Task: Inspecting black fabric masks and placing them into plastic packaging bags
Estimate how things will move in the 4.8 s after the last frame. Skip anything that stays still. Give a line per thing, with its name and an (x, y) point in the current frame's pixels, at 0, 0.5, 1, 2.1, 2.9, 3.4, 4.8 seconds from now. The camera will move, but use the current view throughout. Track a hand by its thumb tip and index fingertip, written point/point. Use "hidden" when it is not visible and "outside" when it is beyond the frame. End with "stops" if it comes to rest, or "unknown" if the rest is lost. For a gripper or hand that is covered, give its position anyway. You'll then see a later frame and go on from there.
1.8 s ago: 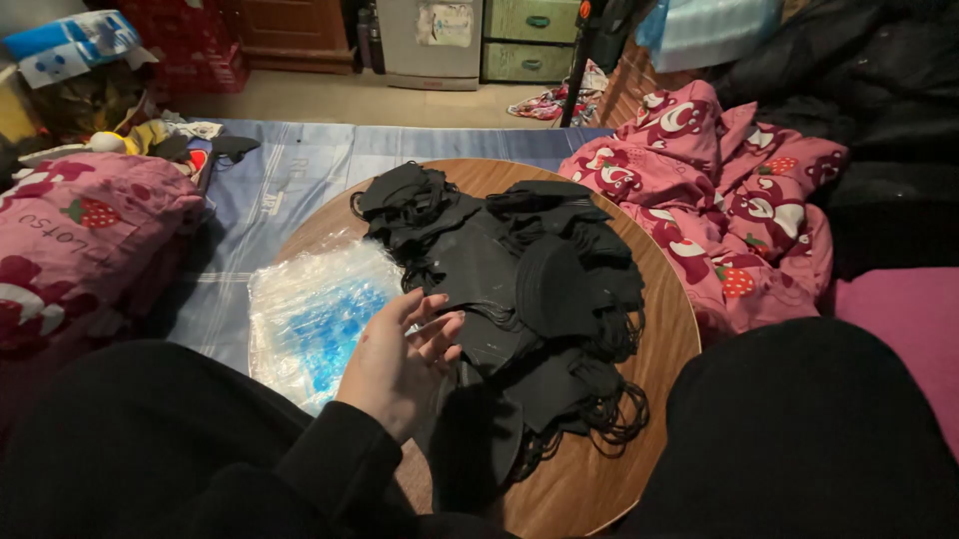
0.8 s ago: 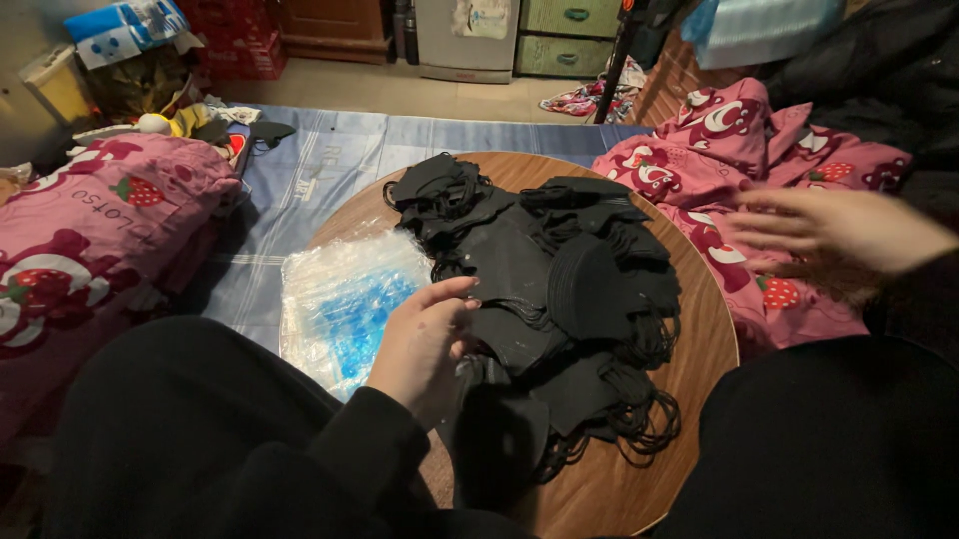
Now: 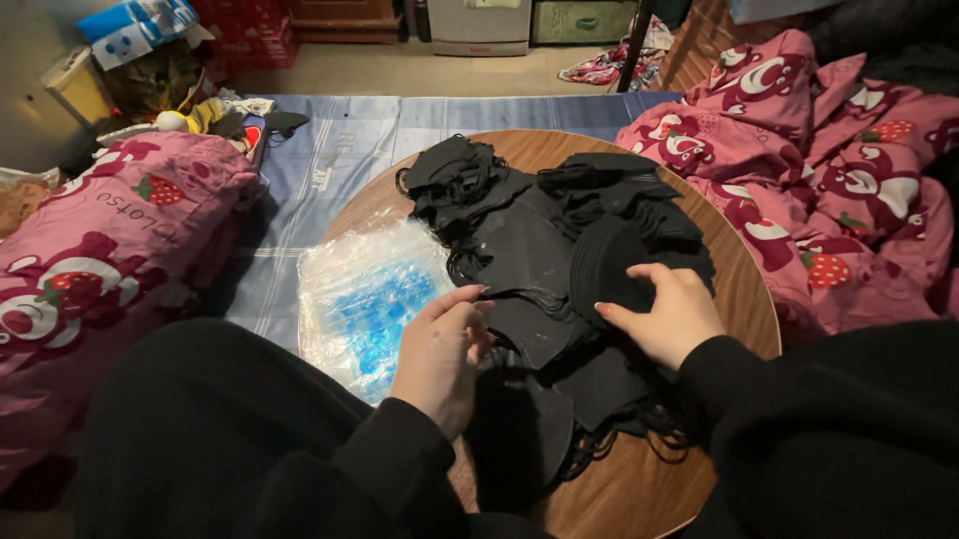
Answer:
black fabric mask: (611, 269) (612, 268) (615, 277) (535, 313) (516, 306) hidden hidden
black fabric mask: hidden hidden hidden (613, 271) (607, 271) (551, 320) (478, 288)
left hand: (483, 318)/(484, 291) (497, 316)/(495, 302) (504, 313)/(505, 305) (551, 281)/(553, 312) (522, 270)/(534, 301) (557, 295)/(566, 331) (466, 268)/(479, 294)
right hand: (605, 309)/(636, 272) (603, 292)/(657, 235) (623, 278)/(656, 241) (616, 286)/(654, 243) (633, 239)/(644, 225) (571, 280)/(561, 257) (601, 278)/(619, 256)

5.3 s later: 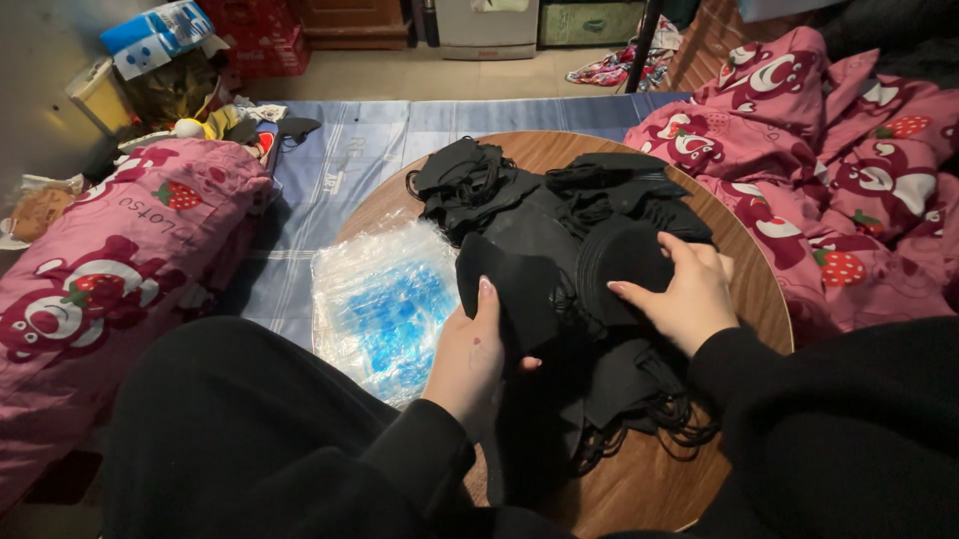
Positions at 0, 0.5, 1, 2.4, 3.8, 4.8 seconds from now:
black fabric mask: (623, 269) (639, 254) (573, 313) (549, 327) (513, 299) (520, 295)
black fabric mask: hidden hidden hidden hidden (623, 267) (639, 251)
left hand: (495, 269)/(506, 300) (496, 269)/(510, 300) (564, 274)/(572, 322) (569, 316)/(562, 366) (494, 272)/(515, 320) (500, 271)/(518, 319)
right hand: (618, 288)/(662, 235) (664, 216)/(663, 216) (576, 275)/(572, 242) (548, 298)/(529, 273) (612, 290)/(663, 233) (677, 208)/(689, 199)

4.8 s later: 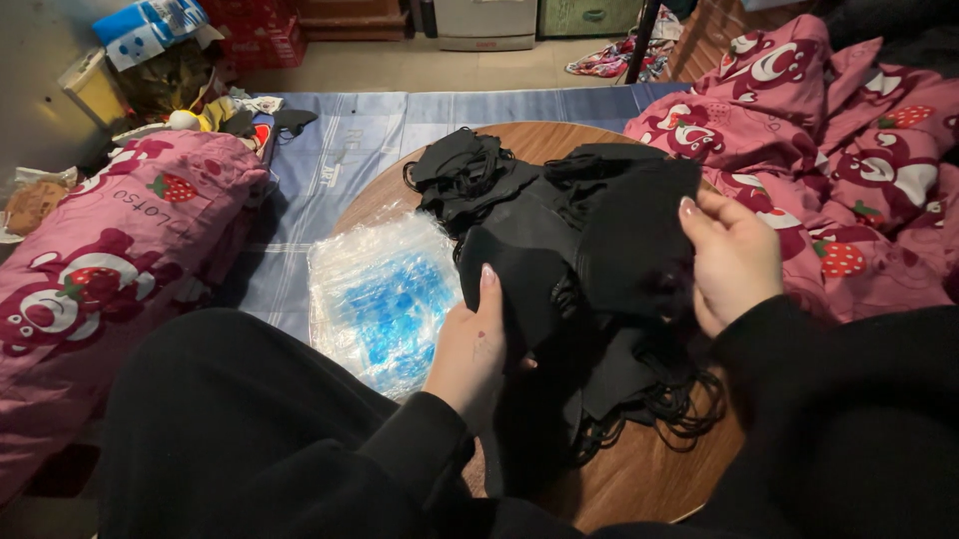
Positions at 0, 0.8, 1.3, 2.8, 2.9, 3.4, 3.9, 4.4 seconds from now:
black fabric mask: (637, 243) (558, 303) (557, 310) (512, 288) (516, 288) (523, 288) stops
left hand: (496, 263)/(516, 312) (564, 275)/(575, 329) (554, 283)/(564, 335) (503, 257)/(522, 314) (506, 261)/(520, 317) (497, 268)/(518, 326) (498, 270)/(512, 317) (501, 270)/(514, 314)
right hand: (676, 199)/(688, 190) (566, 269)/(558, 243) (569, 266)/(562, 243) (612, 274)/(645, 229) (610, 278)/(649, 229) (616, 280)/(658, 224) (611, 277)/(658, 203) (613, 277)/(648, 216)

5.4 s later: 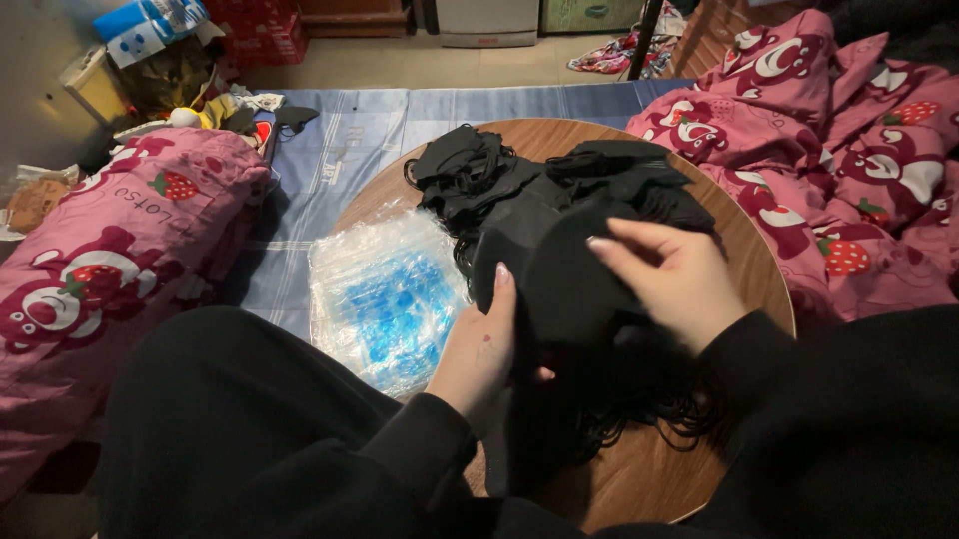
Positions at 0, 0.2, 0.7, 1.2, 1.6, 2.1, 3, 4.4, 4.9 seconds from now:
black fabric mask: (581, 279) (567, 298) (558, 307) (559, 312) (553, 296) (553, 297) (513, 282) (525, 286) hidden
black fabric mask: hidden hidden hidden hidden hidden hidden (616, 262) (639, 239) (570, 294)
left hand: (531, 253)/(545, 322) (557, 254)/(567, 326) (573, 292)/(571, 337) (562, 311)/(559, 341) (545, 330)/(541, 323) (547, 323)/(540, 325) (502, 252)/(522, 315) (501, 261)/(519, 331) (562, 254)/(576, 327)
right hand: (594, 244)/(606, 219) (570, 260)/(570, 227) (568, 272)/(555, 246) (553, 275)/(554, 240) (535, 290)/(544, 251) (534, 290)/(542, 250) (602, 266)/(617, 233) (678, 204)/(681, 193) (575, 261)/(573, 225)

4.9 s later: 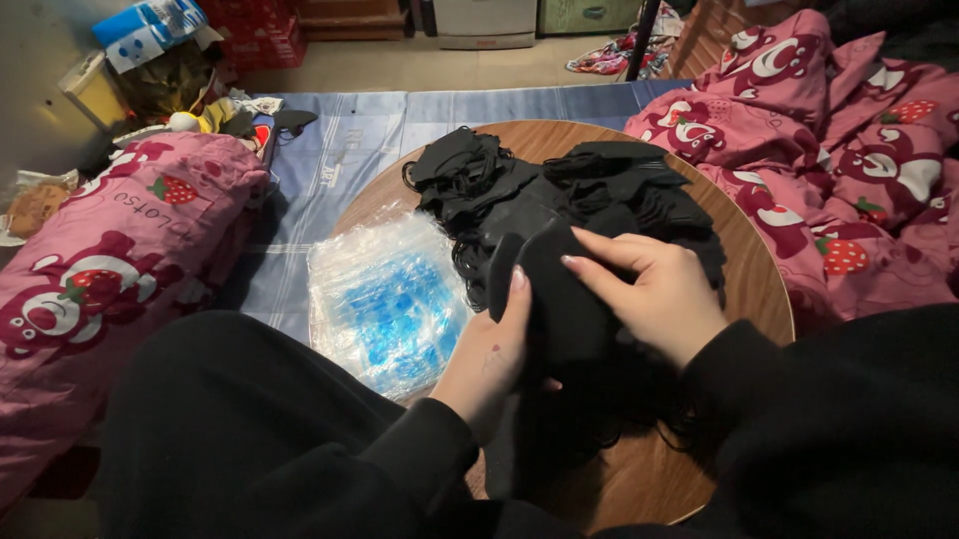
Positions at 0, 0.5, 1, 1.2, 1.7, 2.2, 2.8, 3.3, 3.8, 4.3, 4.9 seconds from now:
black fabric mask: (566, 296) (555, 308) (555, 309) (552, 310) (550, 297) (550, 293) (549, 293) (548, 294) (513, 284) stops
left hand: (557, 257)/(573, 329) (571, 285)/(570, 336) (558, 290)/(558, 335) (553, 289)/(554, 336) (547, 326)/(540, 335) (543, 327)/(535, 329) (538, 325)/(533, 323) (542, 319)/(537, 330) (513, 257)/(522, 321) (510, 255)/(522, 314) (498, 263)/(506, 308)
right hand: (572, 263)/(569, 228) (566, 272)/(554, 242) (564, 274)/(551, 246) (563, 274)/(556, 248) (529, 290)/(542, 262) (531, 287)/(541, 254) (528, 289)/(534, 252) (530, 288)/(535, 254) (596, 264)/(608, 241) (610, 283)/(652, 225) (614, 281)/(655, 218)

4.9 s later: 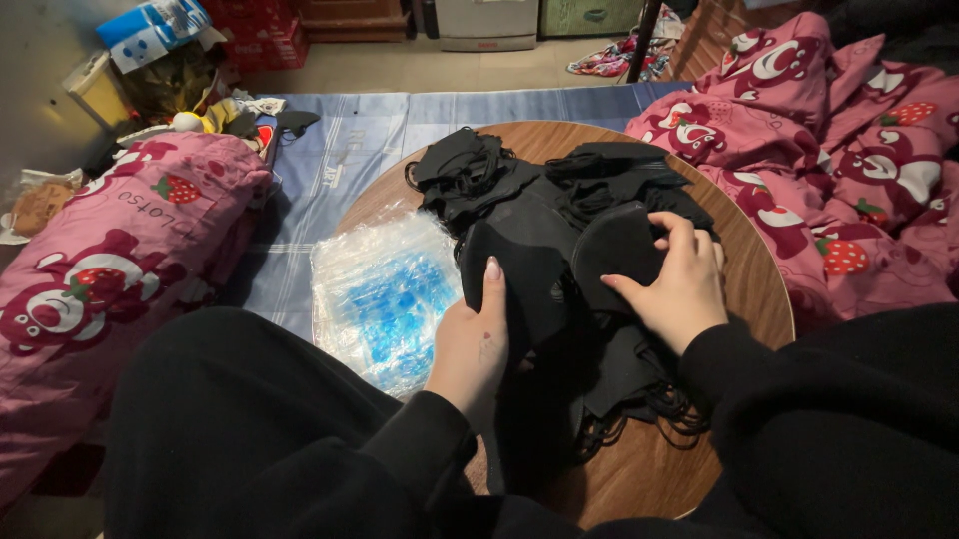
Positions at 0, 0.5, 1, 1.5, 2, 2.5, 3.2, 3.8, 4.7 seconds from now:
black fabric mask: (616, 255) (616, 255) (614, 263) (601, 262) (558, 299) (561, 305) (551, 292) stops
left hand: (500, 261)/(508, 307) (508, 261)/(516, 312) (505, 260)/(517, 316) (539, 258)/(556, 322) (589, 289)/(577, 324) (575, 297)/(571, 332) (546, 331)/(544, 325) (546, 326)/(539, 314) (540, 328)/(539, 316)
right hand: (615, 280)/(656, 218) (611, 280)/(640, 209) (627, 255)/(662, 240) (628, 218)/(634, 201) (570, 262)/(562, 237) (574, 265)/(561, 243) (538, 281)/(547, 247) (531, 287)/(537, 255) (530, 292)/(534, 256)

